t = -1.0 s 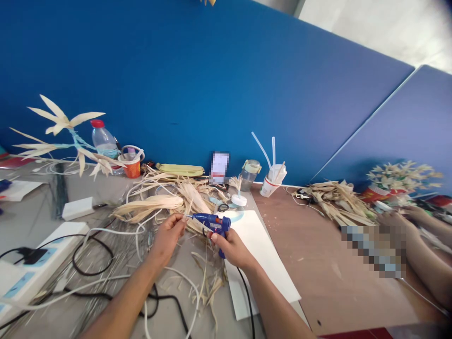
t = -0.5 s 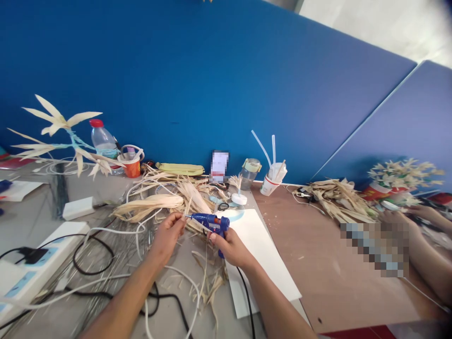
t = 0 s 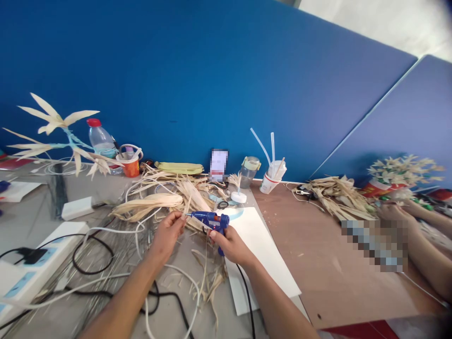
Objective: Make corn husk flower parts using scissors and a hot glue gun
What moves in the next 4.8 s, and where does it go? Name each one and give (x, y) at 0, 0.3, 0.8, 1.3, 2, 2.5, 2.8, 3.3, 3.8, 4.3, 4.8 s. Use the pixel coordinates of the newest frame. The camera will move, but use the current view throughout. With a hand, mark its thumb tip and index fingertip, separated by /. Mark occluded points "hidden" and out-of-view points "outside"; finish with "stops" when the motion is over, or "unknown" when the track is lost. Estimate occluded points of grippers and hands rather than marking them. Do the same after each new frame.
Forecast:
blue hot glue gun: (214, 222) (214, 222) (215, 222) (214, 222) (220, 219) (235, 212) (252, 221) (242, 233) (247, 238) stops
small corn husk petal strip: (186, 208) (186, 208) (187, 208) (187, 209) (186, 209) (185, 211) (185, 210) (187, 211) (199, 221) (205, 219) (203, 220)
left hand: (189, 217)/(185, 220) (189, 216)/(186, 220) (189, 216)/(186, 220) (189, 216)/(186, 220) (188, 216)/(184, 219) (186, 218)/(183, 223) (187, 219)/(185, 221) (189, 219)/(186, 222) (198, 227)/(196, 231) stops
right hand: (210, 231)/(212, 240) (211, 231)/(214, 241) (210, 232)/(215, 241) (210, 231)/(215, 240) (217, 227)/(214, 235) (228, 220)/(231, 219) (248, 230)/(253, 223) (244, 235)/(244, 223) (201, 215)/(199, 219) (208, 213)/(206, 216) (206, 214)/(204, 217)

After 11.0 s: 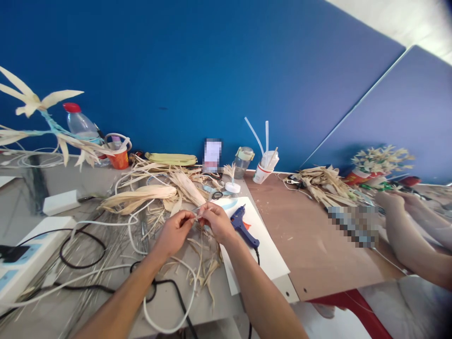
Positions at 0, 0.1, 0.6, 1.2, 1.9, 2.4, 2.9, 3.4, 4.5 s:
small corn husk petal strip: (196, 216) (198, 216) (197, 215) (198, 216) (197, 216) (196, 212) (197, 211) (196, 210) (187, 201)
left hand: (194, 220)/(196, 222) (194, 219)/(196, 222) (193, 218)/(195, 220) (191, 219)/(196, 221) (192, 220)/(196, 223) (193, 217)/(193, 217) (193, 217)/(193, 217) (193, 215)/(190, 215) (187, 210)/(183, 210)
right hand: (199, 212)/(200, 215) (200, 210)/(201, 214) (200, 212)/(200, 211) (198, 215)/(200, 215) (198, 218)/(199, 213) (200, 211)/(202, 212) (199, 216)/(201, 217) (201, 210)/(201, 210) (227, 196)/(226, 192)

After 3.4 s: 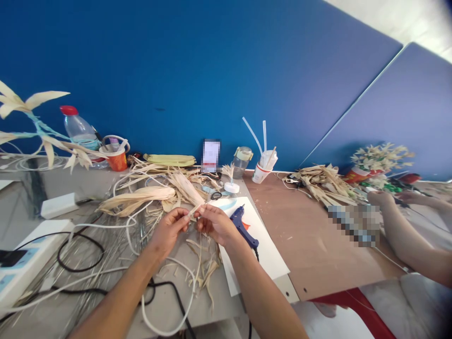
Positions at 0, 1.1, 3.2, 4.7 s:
small corn husk petal strip: (194, 211) (185, 202) (173, 195) (163, 198)
black-handled scissors: hidden (202, 215) (202, 215) (190, 226)
left hand: (191, 216)/(189, 216) (184, 211)/(181, 211) (170, 204)/(168, 207) (160, 201)/(160, 202)
right hand: (199, 211)/(199, 211) (225, 196)/(224, 192) (238, 194)/(233, 196) (198, 213)/(193, 207)

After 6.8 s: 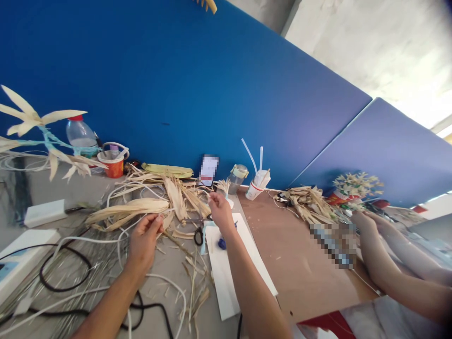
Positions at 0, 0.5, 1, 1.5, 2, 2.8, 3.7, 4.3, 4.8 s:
small corn husk petal strip: (167, 212) (165, 211) (166, 214) (167, 215) (170, 215) (172, 217) (184, 224) (186, 230) (188, 231)
thin wooden stick: hidden hidden hidden hidden (195, 223) (199, 205) (197, 254) stops
left hand: (163, 218)/(161, 217) (161, 217)/(159, 217) (166, 218)/(163, 218) (168, 220)/(166, 221) (169, 221)/(166, 220) (172, 222)/(170, 221) (181, 228)/(179, 227) (185, 233)/(184, 234) (184, 234)/(184, 235)
right hand: (210, 201)/(207, 195) (208, 247)/(202, 245) (195, 233)/(197, 229) (203, 230)/(206, 221) (203, 223)/(202, 226) (200, 220)/(199, 212) (188, 229)/(184, 227) (191, 221)/(188, 236) (192, 226)/(191, 236)

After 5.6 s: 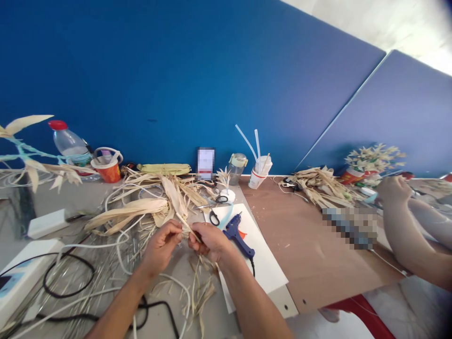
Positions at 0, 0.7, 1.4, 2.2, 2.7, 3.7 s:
small corn husk petal strip: (186, 229) (179, 219) (183, 228) (184, 220) (186, 227) (183, 222)
thin wooden stick: (199, 240) (196, 238) (195, 239) (201, 234) (199, 242) (201, 251)
left hand: (182, 233)/(182, 238) (175, 226)/(173, 227) (182, 231)/(182, 235) (178, 227)/(177, 229) (185, 232)/(182, 233) (179, 229)/(177, 229)
right hand: (191, 228)/(194, 239) (194, 211)/(185, 222) (186, 222)/(187, 241) (193, 216)/(195, 218) (188, 224)/(194, 227) (187, 225)/(185, 226)

